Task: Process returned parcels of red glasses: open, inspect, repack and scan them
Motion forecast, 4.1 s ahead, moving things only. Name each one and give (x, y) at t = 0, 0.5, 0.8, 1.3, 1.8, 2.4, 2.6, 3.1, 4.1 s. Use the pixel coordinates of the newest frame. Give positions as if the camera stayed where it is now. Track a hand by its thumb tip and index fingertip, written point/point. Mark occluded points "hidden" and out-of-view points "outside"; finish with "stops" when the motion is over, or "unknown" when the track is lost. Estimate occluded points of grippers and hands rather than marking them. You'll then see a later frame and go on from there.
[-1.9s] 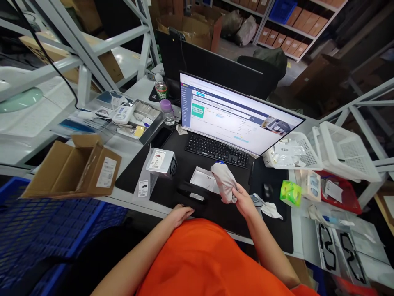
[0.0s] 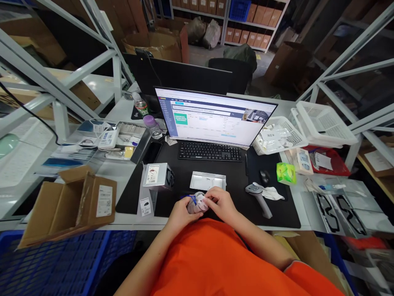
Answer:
red glasses: hidden hidden hidden hidden (243, 189) (212, 191) (208, 189) (201, 180) (191, 174)
translucent temple sleeve: hidden hidden hidden hidden hidden (207, 198) (202, 205) (192, 200) (187, 192)
left hand: (202, 213)/(197, 204) (203, 213)/(198, 201) (204, 213)/(201, 202) (187, 194)/(190, 193) (187, 199)/(186, 194) (211, 199)/(210, 193) (210, 197)/(206, 196) (199, 186)/(197, 187) (188, 182)/(190, 181)
right hand: (204, 201)/(204, 200) (212, 194)/(209, 194) (209, 203)/(208, 202) (216, 191)/(216, 193) (252, 178)/(249, 180) (220, 179)/(219, 182) (219, 180)/(219, 185) (220, 176)/(217, 184) (226, 186)/(222, 179)

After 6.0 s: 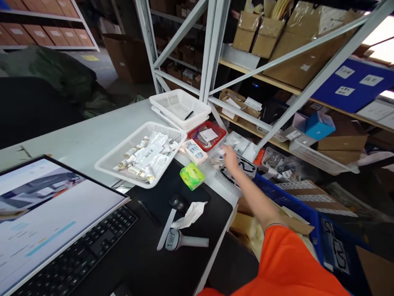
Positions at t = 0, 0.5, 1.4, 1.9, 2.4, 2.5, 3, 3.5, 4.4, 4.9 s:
light grey cleaning cloth: (191, 215) (191, 215) (191, 215) (191, 215) (187, 224) (188, 223) (172, 257) hidden hidden hidden

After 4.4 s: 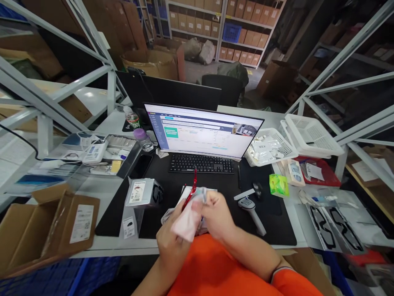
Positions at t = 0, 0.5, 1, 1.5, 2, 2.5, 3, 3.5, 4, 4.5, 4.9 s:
red glasses: (191, 197) (184, 214) (189, 209) (185, 211) (194, 221) (191, 221) (197, 222) (199, 221) (196, 226) (195, 230) (191, 231)
light grey cleaning cloth: (189, 218) (191, 201) (188, 208) (219, 189) (228, 197) (232, 200) (231, 196) (208, 231) (213, 240) (215, 242) (208, 250)
right hand: (191, 205)/(211, 212) (196, 194)/(212, 208) (195, 200)/(213, 216) (227, 189)/(240, 203) (227, 208)/(249, 217) (238, 207)/(230, 209) (234, 210)/(227, 211) (214, 224)/(220, 225) (209, 232)/(220, 225) (214, 239)/(225, 234) (207, 240)/(220, 237)

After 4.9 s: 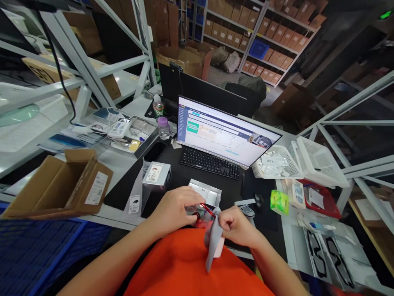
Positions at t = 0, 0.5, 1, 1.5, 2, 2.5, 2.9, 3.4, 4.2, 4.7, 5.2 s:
red glasses: (205, 215) (206, 210) (204, 212) (204, 210) (204, 208) (198, 208) (204, 211) (217, 187) (223, 202) (215, 190) (212, 193)
light grey cleaning cloth: (214, 238) (215, 227) (213, 230) (206, 231) (217, 226) (203, 220) (217, 231) (216, 205) (227, 198) (218, 194) (202, 207)
left hand: (193, 209)/(205, 205) (195, 205)/(207, 199) (205, 208)/(214, 210) (203, 211)/(210, 212) (193, 206)/(202, 201) (194, 203)/(204, 203) (194, 207)/(204, 203) (194, 195)/(197, 178) (205, 209)/(216, 204) (205, 205)/(210, 201) (202, 204)/(204, 202)
right hand: (217, 226)/(230, 226) (215, 220)/(230, 217) (216, 219)/(224, 220) (217, 222)/(225, 221) (220, 223)/(238, 218) (209, 218)/(220, 217) (221, 228)/(234, 225) (222, 202)/(232, 206) (233, 192)/(243, 198) (225, 185)/(237, 193) (208, 207)/(224, 214)

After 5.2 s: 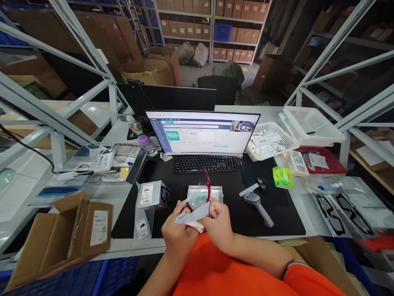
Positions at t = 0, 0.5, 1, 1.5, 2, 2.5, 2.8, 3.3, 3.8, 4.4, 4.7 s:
red glasses: (201, 199) (202, 217) (202, 212) (213, 241) (207, 239) (201, 233) (202, 232) (209, 236) (205, 242) (215, 242) (209, 231)
light grey cleaning cloth: (193, 216) (237, 198) (217, 232) (225, 240) (222, 234) (216, 228) (225, 219) (235, 224) (219, 246) (230, 237) (219, 237)
left hand: (194, 213)/(195, 211) (191, 215)/(192, 215) (203, 221)/(205, 226) (205, 230)/(206, 235) (202, 233)/(199, 236) (196, 228)/(197, 229) (191, 230)/(194, 228) (195, 231)/(196, 232) (200, 237)/(201, 239) (205, 234)/(208, 236) (204, 227)/(209, 230)
right hand: (200, 215)/(218, 215) (234, 193)/(255, 196) (219, 225)/(228, 220) (229, 233)/(241, 226) (226, 240)/(238, 220) (222, 234)/(231, 219) (230, 219)/(245, 206) (233, 218)/(250, 216) (217, 247)/(233, 228) (230, 244)/(242, 229) (222, 235)/(227, 233)

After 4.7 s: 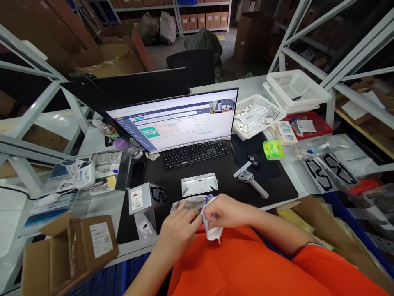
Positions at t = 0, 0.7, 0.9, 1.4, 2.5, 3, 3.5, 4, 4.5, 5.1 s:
red glasses: (201, 224) (193, 216) (195, 205) (195, 195) (190, 183) (182, 197) (180, 201) (186, 204) (189, 215) (194, 226)
light grey cleaning cloth: (212, 226) (240, 181) (226, 190) (215, 196) (187, 198) (183, 190) (178, 190) (193, 197) (236, 193) (207, 223)
left hand: (195, 221)/(201, 222) (188, 220)/(185, 220) (192, 210)/(188, 208) (196, 198)/(187, 195) (179, 201)/(185, 202) (184, 201)/(182, 198) (183, 203)/(180, 203) (189, 210)/(186, 208) (178, 217)/(179, 216) (185, 223)/(192, 222)
right hand: (215, 224)/(219, 221) (252, 176)/(254, 179) (236, 183)/(231, 186) (223, 183)/(216, 185) (189, 189)/(204, 198) (185, 183)/(200, 189) (178, 179)/(197, 184) (185, 185)/(206, 187) (237, 189)/(257, 198) (206, 221)/(222, 219)

